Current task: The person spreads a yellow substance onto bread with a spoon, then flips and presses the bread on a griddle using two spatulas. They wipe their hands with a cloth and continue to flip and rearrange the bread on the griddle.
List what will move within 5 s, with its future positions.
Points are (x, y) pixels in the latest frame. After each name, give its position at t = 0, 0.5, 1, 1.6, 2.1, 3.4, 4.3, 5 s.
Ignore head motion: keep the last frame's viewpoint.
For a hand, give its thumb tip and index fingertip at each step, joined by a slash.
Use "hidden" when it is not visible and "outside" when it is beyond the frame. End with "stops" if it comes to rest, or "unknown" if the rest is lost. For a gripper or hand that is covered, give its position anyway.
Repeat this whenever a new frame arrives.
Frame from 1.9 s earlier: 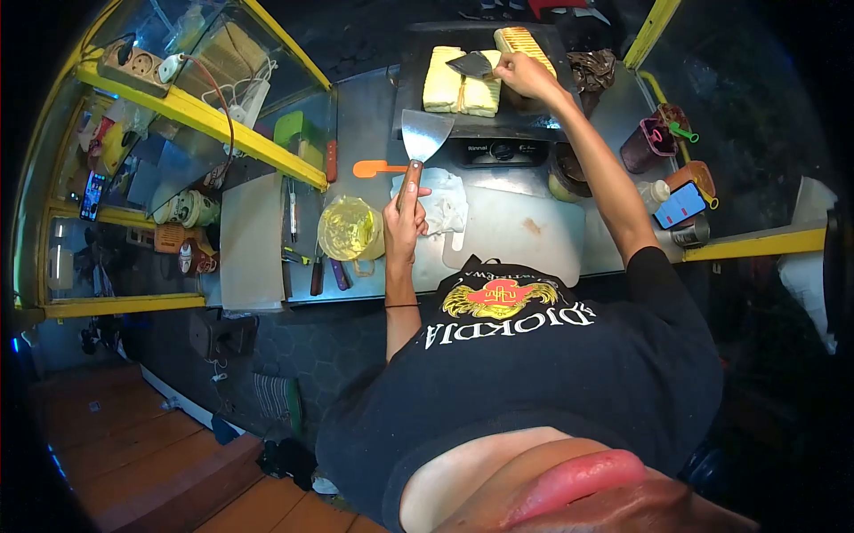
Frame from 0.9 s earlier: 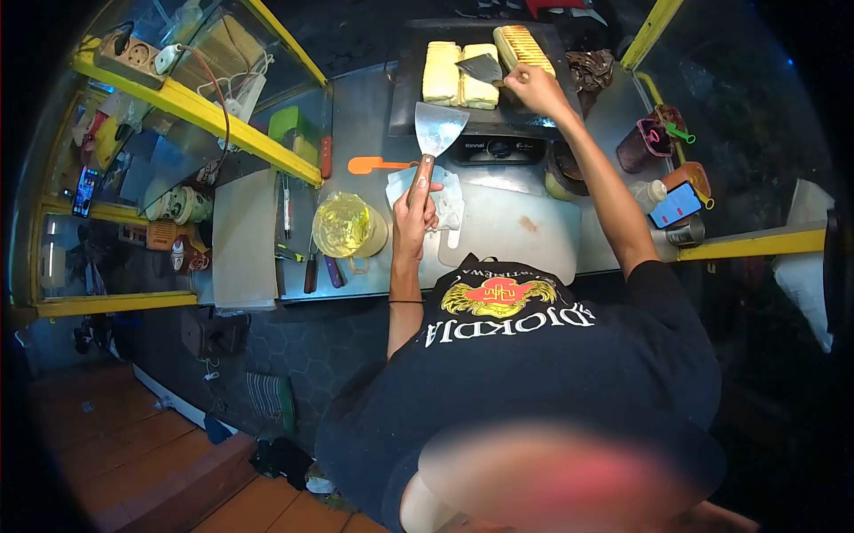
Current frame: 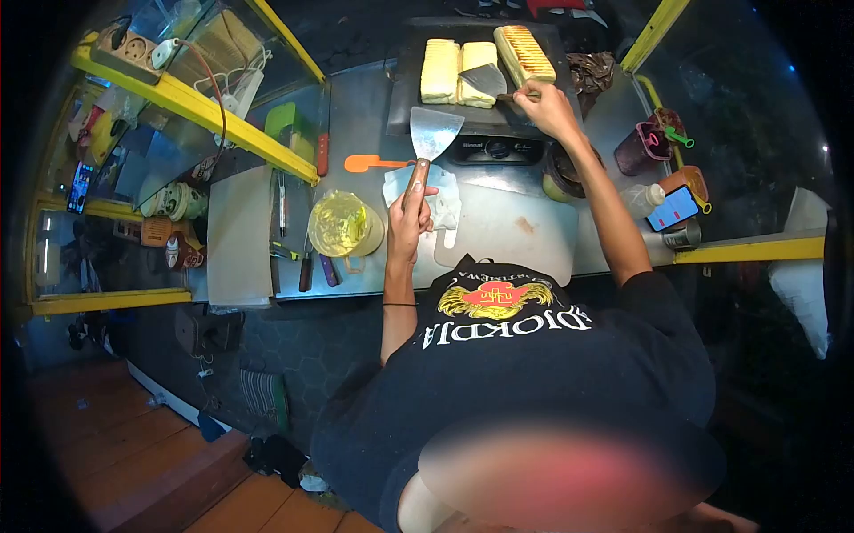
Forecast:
metal spatula with wooden handle: (427, 151) (442, 148) (465, 131) (447, 147) (405, 164) hidden (398, 166) (407, 160)
metal spatula with dark wooden handle: (496, 89) (499, 24) (474, 66) (514, 64) (488, 57) (457, 40) (466, 36) (487, 55)
left hand: (417, 182)/(437, 190) (431, 177)/(449, 187) (458, 153)/(472, 167) (439, 173)/(455, 185) (400, 199)/(421, 204) unknown
right hand: (517, 93)/(522, 93) (510, 28)/(506, 14) (478, 72)/(478, 62) (528, 33)/(526, 36) (483, 16)/(491, 27) (418, 21)/(441, 19) (436, 11)/(453, 13) (483, 11)/(496, 23)

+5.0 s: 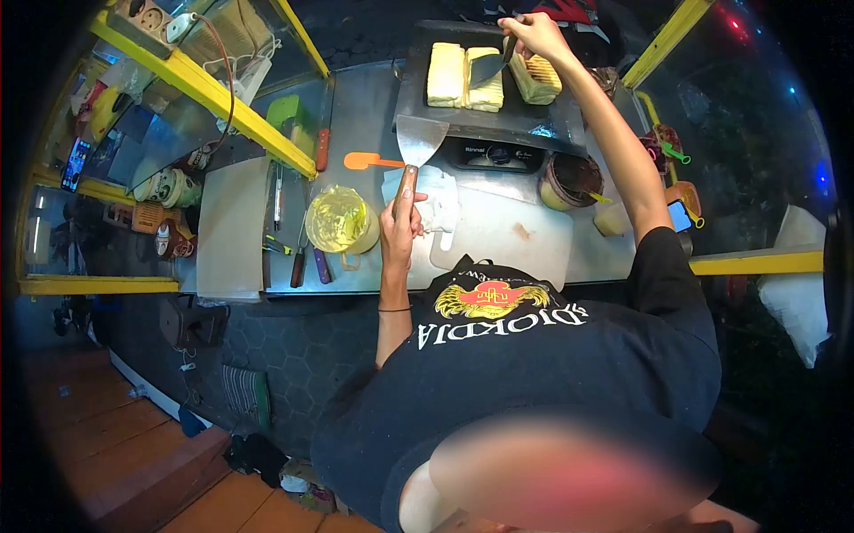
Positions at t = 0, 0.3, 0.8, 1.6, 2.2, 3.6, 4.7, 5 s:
metal spatula with wooden handle: (414, 159) (414, 160) (408, 160) (407, 160) (400, 161) (441, 147) (464, 144) (462, 145)
metal spatula with dark wooden handle: (498, 61) (487, 61) (483, 37) (480, 40) (466, 28) (482, 57) (491, 87) (492, 67)
left hand: (406, 188)/(426, 196) (404, 192)/(424, 198) (400, 193)/(421, 198) (400, 193)/(421, 197) (395, 193)/(415, 196) (434, 175)/(449, 185) (459, 169)/(471, 181) (457, 172)/(470, 185)
right hand: (499, 19)/(509, 31) (476, 20)/(490, 32) (463, 5)/(478, 13) (462, 2)/(471, 6) outside/(469, 3) (497, 64)/(486, 55) (501, 96)/(495, 85) (525, 65)/(508, 62)

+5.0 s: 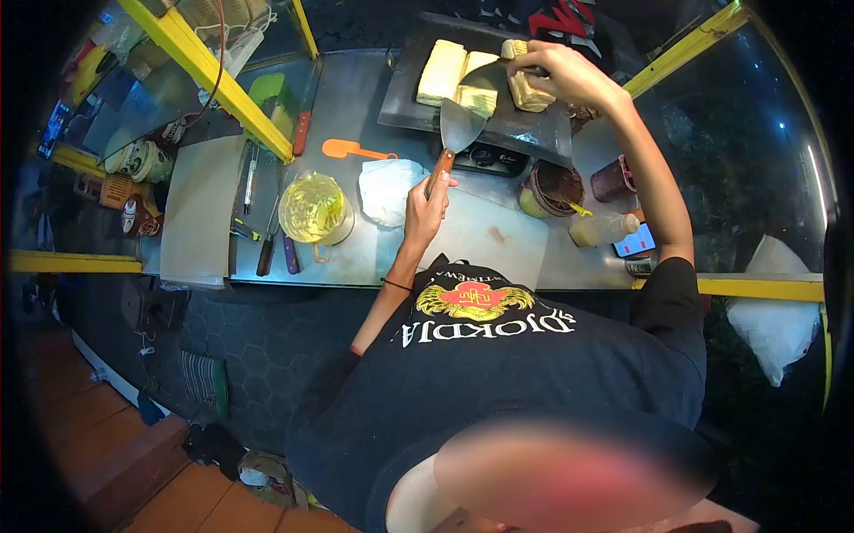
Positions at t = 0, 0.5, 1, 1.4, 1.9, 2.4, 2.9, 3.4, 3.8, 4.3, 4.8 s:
metal spatula with wooden handle: (452, 144) (444, 143) (447, 143) (448, 143) (455, 142) (460, 128) (479, 77) (497, 91) (490, 91) (507, 66) (504, 115)
metal spatula with dark wooden handle: (496, 69) (482, 40) (484, 45) (493, 49) (548, 14) (562, 104) (542, 121) (570, 140) (582, 127) (562, 89) (579, 134)
toasted bread loaf with brown ridges: (527, 76) (527, 76) (527, 76) (527, 76) (527, 76) (527, 76) (518, 81) (537, 93) (538, 97) (541, 71) (542, 101)
right hand: (531, 73)/(514, 67) (518, 43)/(501, 22) (513, 47)/(496, 30) (539, 54)/(523, 36) (586, 30)/(583, 15) (561, 113)/(563, 106) (576, 116)/(565, 119) (595, 136)/(586, 137) (594, 130)/(588, 128) (573, 93)/(565, 89) (584, 155)/(584, 146)

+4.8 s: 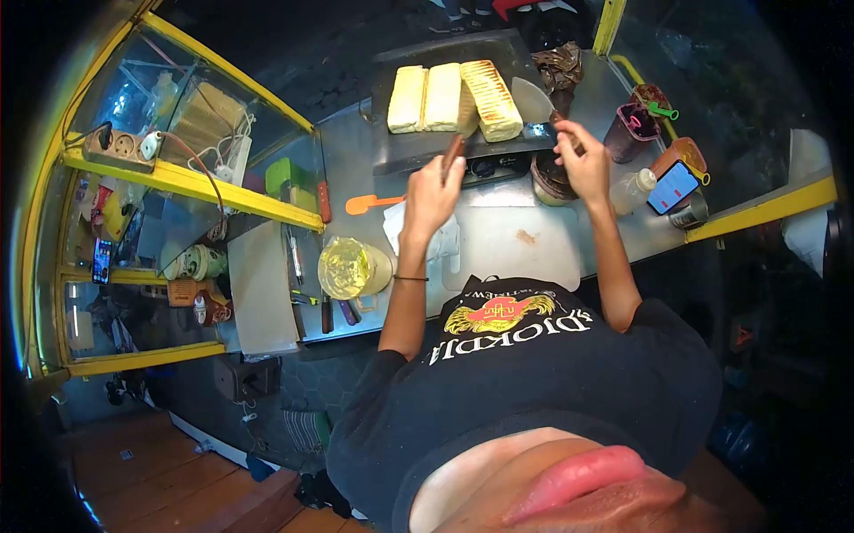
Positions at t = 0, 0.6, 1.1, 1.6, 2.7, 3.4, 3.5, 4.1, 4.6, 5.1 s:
metal spatula with wooden handle: (462, 131) (354, 132) (378, 154) (375, 113) (392, 130) (428, 120) (426, 121) (407, 142) (430, 171) (432, 176)
metal spatula with dark wooden handle: (546, 112) (537, 106) (517, 128) (474, 91) (473, 97) (492, 105) (499, 100) (552, 85) (540, 102) (497, 81)
pale buttered bread loaf: (426, 99) (426, 99) (426, 99) (431, 96) (425, 91) (443, 84) (450, 85) (454, 82) (440, 83) (426, 84)
toasted bread loaf with brown ridges: (491, 100) (494, 75) (494, 75) (494, 75) (494, 75) (494, 75) (494, 75) (494, 75) (478, 83) (467, 81)
left hand: (459, 155)/(452, 167) (361, 150)/(369, 162) (369, 176)/(380, 189) (378, 129)/(391, 142) (400, 153)/(392, 170) (431, 139)/(427, 158) (422, 138)/(425, 157) (397, 163)/(413, 177) (420, 196)/(440, 205) (423, 203)/(444, 208)
right hand: (560, 131)/(557, 122) (559, 126)/(555, 119) (535, 132)/(528, 129) (484, 85)/(478, 86) (477, 94)/(474, 95) (494, 120)/(492, 103) (506, 112)/(505, 96) (574, 106)/(570, 97) (566, 116)/(564, 105) (529, 57)/(529, 65)

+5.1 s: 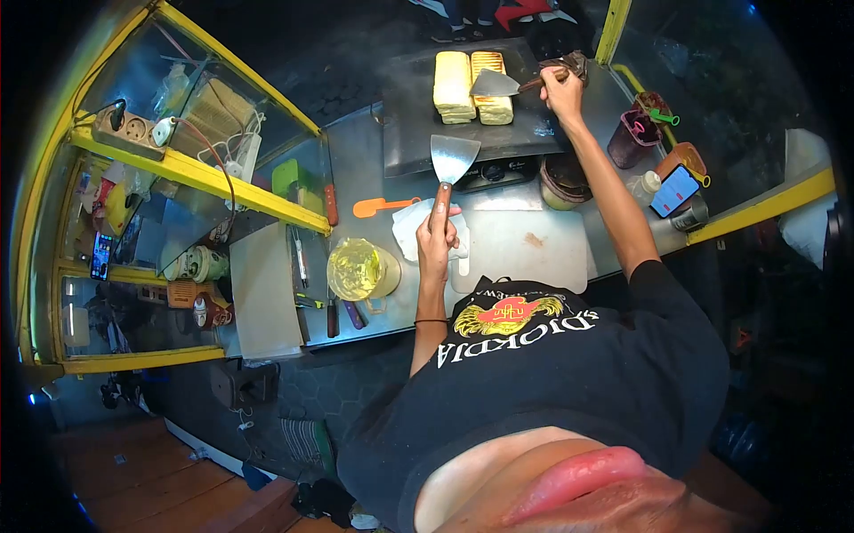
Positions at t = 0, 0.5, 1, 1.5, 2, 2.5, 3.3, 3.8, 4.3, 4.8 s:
metal spatula with wooden handle: (448, 176) (449, 170) (458, 166) (467, 165) (467, 166) (464, 166) (450, 152) (446, 146) (434, 125) (463, 106)
metal spatula with dark wooden handle: (510, 87) (506, 71) (511, 95) (517, 50) (509, 51) (506, 74) (495, 63) (491, 75) (504, 83) (530, 111)
left hand: (439, 202)/(459, 208) (440, 199)/(460, 205) (444, 197)/(467, 202) (461, 192)/(483, 197) (463, 193)/(481, 199) (460, 192)/(478, 200) (442, 185)/(462, 191) (438, 177)/(457, 183) (427, 153)/(442, 162) (463, 128)/(458, 144)
right hand: (541, 64)/(540, 71) (533, 47)/(530, 55) (540, 67)/(541, 71) (541, 36)/(543, 38) (527, 21)/(529, 26) (529, 44)/(533, 54) (519, 40)/(522, 49) (515, 49)/(519, 56) (533, 57)/(533, 64) (551, 93)/(549, 97)

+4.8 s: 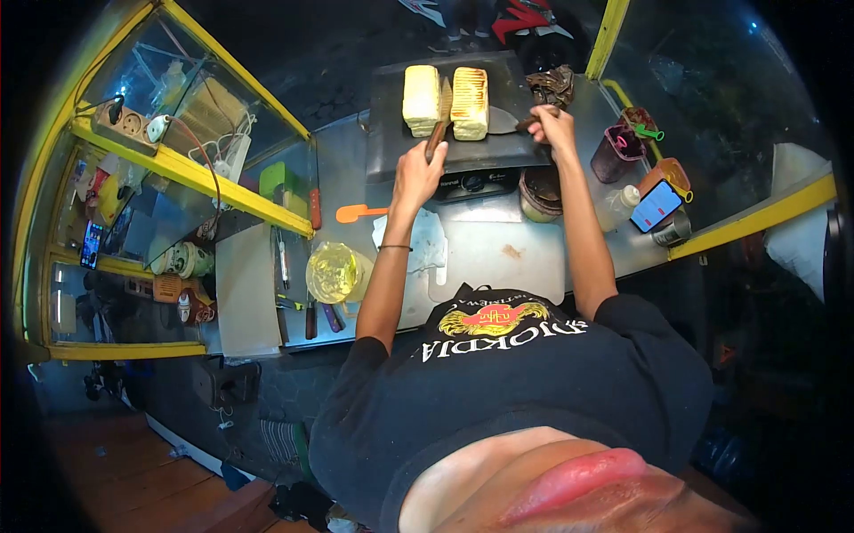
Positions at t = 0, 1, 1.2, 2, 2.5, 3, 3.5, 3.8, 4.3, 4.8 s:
metal spatula with wooden handle: (443, 117) (438, 118) (448, 107) (466, 118) (448, 145) (446, 118) (455, 116) (410, 96) (415, 111) (438, 105)
metal spatula with dark wooden handle: (512, 124) (525, 138) (508, 110) (530, 115) (520, 81) (548, 112) (522, 113) (526, 100) (501, 110) (497, 126)
toasted bread loaf with brown ridges: (470, 103) (470, 103) (481, 108) (500, 96) (480, 101) (488, 104) (482, 97) (473, 90) (469, 93) (463, 95)
left hand: (442, 139)/(437, 154) (429, 127)/(428, 145) (441, 115)/(439, 130) (459, 137)/(456, 152) (435, 163)/(441, 176) (445, 129)/(443, 144) (456, 128)/(451, 143) (410, 118)/(412, 128) (417, 131)/(411, 140) (436, 132)/(427, 137)
right hand: (534, 106)/(532, 110) (548, 119)/(545, 121) (513, 101)/(511, 99) (529, 127)/(531, 119) (533, 88)/(525, 75) (558, 118)/(557, 111) (528, 128)/(529, 115) (535, 112)/(535, 102) (498, 128)/(503, 117) (516, 98)/(510, 116)

